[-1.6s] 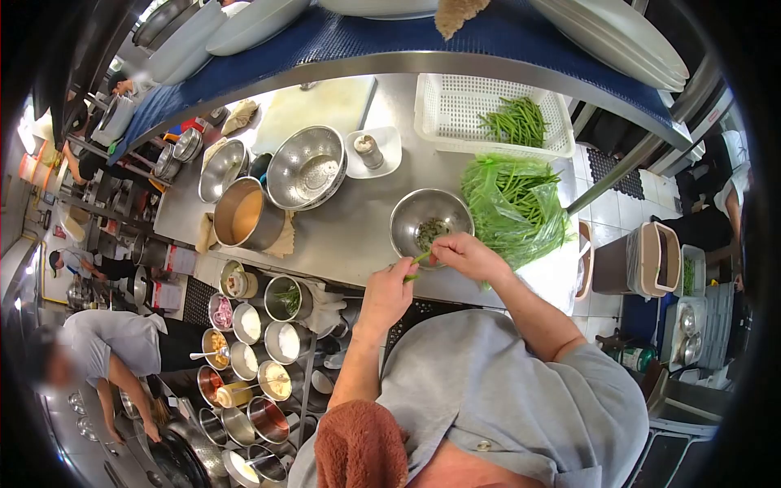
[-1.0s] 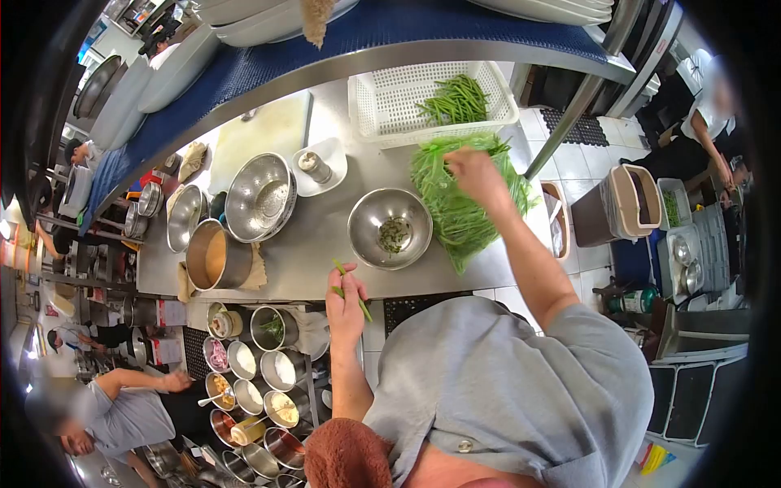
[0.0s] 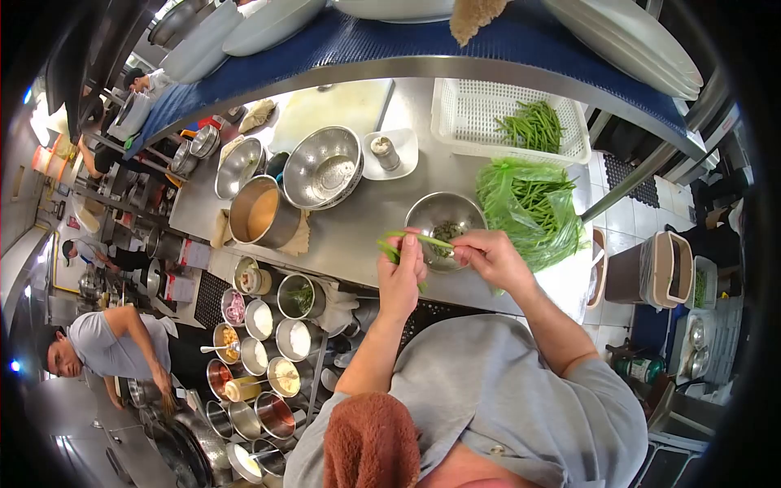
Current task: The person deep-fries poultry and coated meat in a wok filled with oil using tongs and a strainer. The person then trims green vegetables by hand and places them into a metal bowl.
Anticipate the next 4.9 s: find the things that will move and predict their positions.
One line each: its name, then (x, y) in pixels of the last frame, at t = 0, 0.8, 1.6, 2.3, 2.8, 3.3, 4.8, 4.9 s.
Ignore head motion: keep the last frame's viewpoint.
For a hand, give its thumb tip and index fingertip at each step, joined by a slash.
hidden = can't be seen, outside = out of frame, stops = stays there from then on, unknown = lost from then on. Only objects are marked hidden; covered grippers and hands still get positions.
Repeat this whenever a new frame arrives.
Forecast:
bunch of green beans: (390, 250) (410, 270) (375, 275) (417, 251) (394, 240) (393, 272) (384, 254) (384, 255)
single green bean: (430, 240) (420, 262) hidden hidden hidden hidden hidden hidden
single green bean: hidden hidden hidden (494, 205) (427, 231) (426, 242) hidden hidden
left hand: (409, 237)/(416, 231) (413, 270)/(411, 259) (387, 259)/(395, 266) (435, 237)/(442, 227) (407, 227)/(415, 226) (402, 251)/(401, 242) (395, 242)/(401, 249) (398, 245)/(407, 254)
right hand: (459, 250)/(454, 244) (438, 247)/(433, 240) (518, 189)/(513, 174) (491, 207)/(488, 199) (454, 241)/(448, 236) (458, 225)/(453, 221) (526, 203)/(521, 195) (528, 204)/(525, 193)

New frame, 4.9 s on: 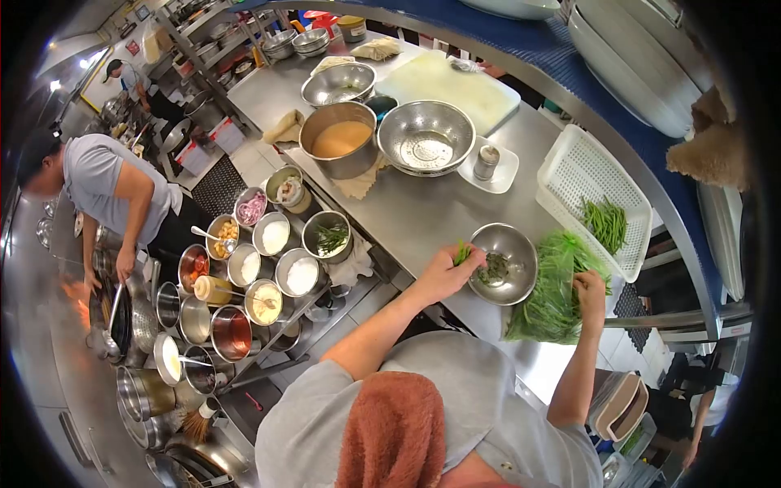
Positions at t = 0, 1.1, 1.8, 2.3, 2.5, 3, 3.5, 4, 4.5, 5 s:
bunch of green beans: (461, 254) (466, 262) (482, 296) (462, 273) (454, 267) (469, 274) (388, 292) (444, 287) (460, 291) (460, 296)
single green bean: hidden (501, 276) (494, 300) hidden hidden hidden hidden hidden hidden hidden
single green bean: hidden hidden hidden hidden hidden hidden hidden (552, 244) (474, 278) (482, 285)
left hand: (481, 254)/(480, 265) (487, 256)/(493, 262) (488, 302)/(492, 294) (483, 265)/(482, 275) (474, 262)/(477, 270) (484, 274)/(490, 280) (406, 293)/(401, 302) (461, 294)/(467, 296) (454, 292)/(462, 280) (467, 292)/(470, 286)
right hand: (575, 285)/(577, 274) (516, 290)/(512, 297) (501, 297)/(505, 297) (580, 265)/(584, 256) (573, 292)/(575, 288) (569, 279)/(576, 285) (582, 258)/(583, 264) (563, 257)/(560, 250) (490, 279)/(488, 273) (499, 281)/(497, 279)

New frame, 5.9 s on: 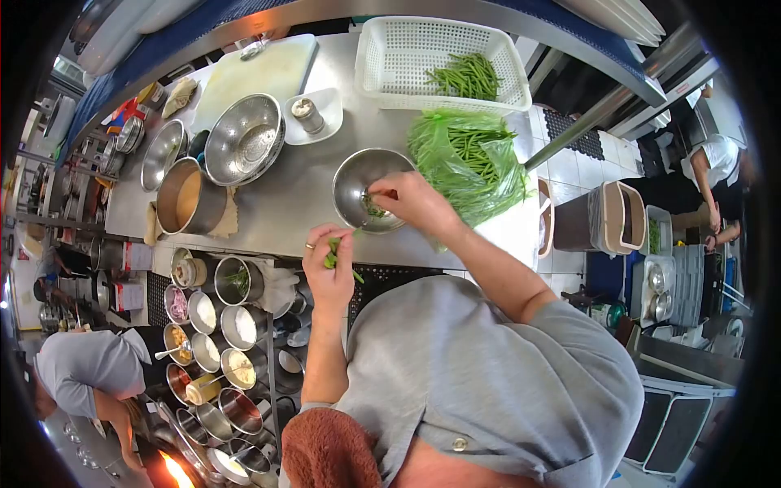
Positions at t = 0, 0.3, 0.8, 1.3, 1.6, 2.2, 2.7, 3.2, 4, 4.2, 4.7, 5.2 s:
bunch of green beans: (334, 257) (326, 257) (359, 248) (339, 243) (330, 255) (348, 248) (344, 239) (342, 238) (362, 234) (360, 241) (319, 234) (300, 257)
single green bean: hidden hidden (472, 140) (366, 224) (363, 224) (366, 227) hidden hidden hidden hidden hidden hidden
left hand: (346, 236)/(349, 232) (338, 238)/(342, 237) (375, 229)/(381, 227) (350, 221)/(361, 212) (338, 230)/(349, 226) (364, 235)/(365, 253) (357, 226)/(360, 236) (357, 223)/(362, 232) (358, 237)/(358, 225) (361, 247)/(361, 234) (329, 231)/(333, 224) (308, 255)/(311, 245)
right hand: (379, 197)/(376, 190) (464, 137)/(466, 133) (475, 130)/(472, 126) (385, 217)/(383, 217) (385, 183)/(380, 190) (382, 215)/(376, 214) (417, 158)/(409, 151) (463, 136)/(460, 130) (379, 211)/(373, 206) (379, 212)/(373, 214) (361, 217)/(355, 220) (379, 150)/(381, 160)

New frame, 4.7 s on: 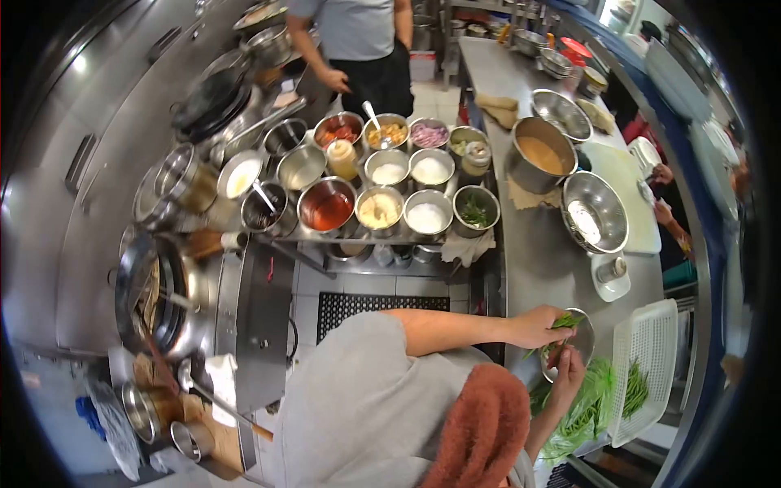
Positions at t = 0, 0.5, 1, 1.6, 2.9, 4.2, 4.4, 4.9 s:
bunch of green beans: (564, 322) (563, 319) (550, 318) (577, 365) (558, 326) (549, 335) (546, 330) (574, 364)
left hand: (570, 334)/(569, 333) (571, 330)/(572, 328) (567, 306)/(563, 316) (589, 367)/(585, 371) (574, 329)/(572, 333) (567, 333)/(561, 338) (567, 321)/(562, 327) (584, 370)/(584, 371)
right hand: (569, 351)/(564, 344) (613, 357)/(605, 358) (589, 417)/(594, 415) (609, 434)/(614, 434) (578, 363)/(582, 357) (610, 405)/(615, 402) (566, 463)/(564, 465) (569, 463)/(568, 461)

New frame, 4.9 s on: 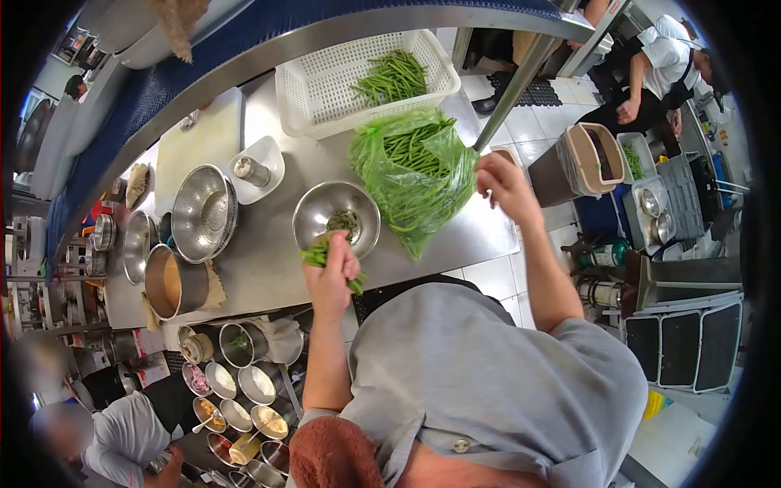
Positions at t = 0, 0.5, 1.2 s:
bunch of green beans: (330, 260) (317, 269) (304, 277)
left hand: (336, 239)/(339, 234) (331, 257)/(331, 249) (312, 266)/(309, 262)
right hand: (479, 177)/(477, 177) (339, 247)/(336, 247) (327, 211)/(325, 204)

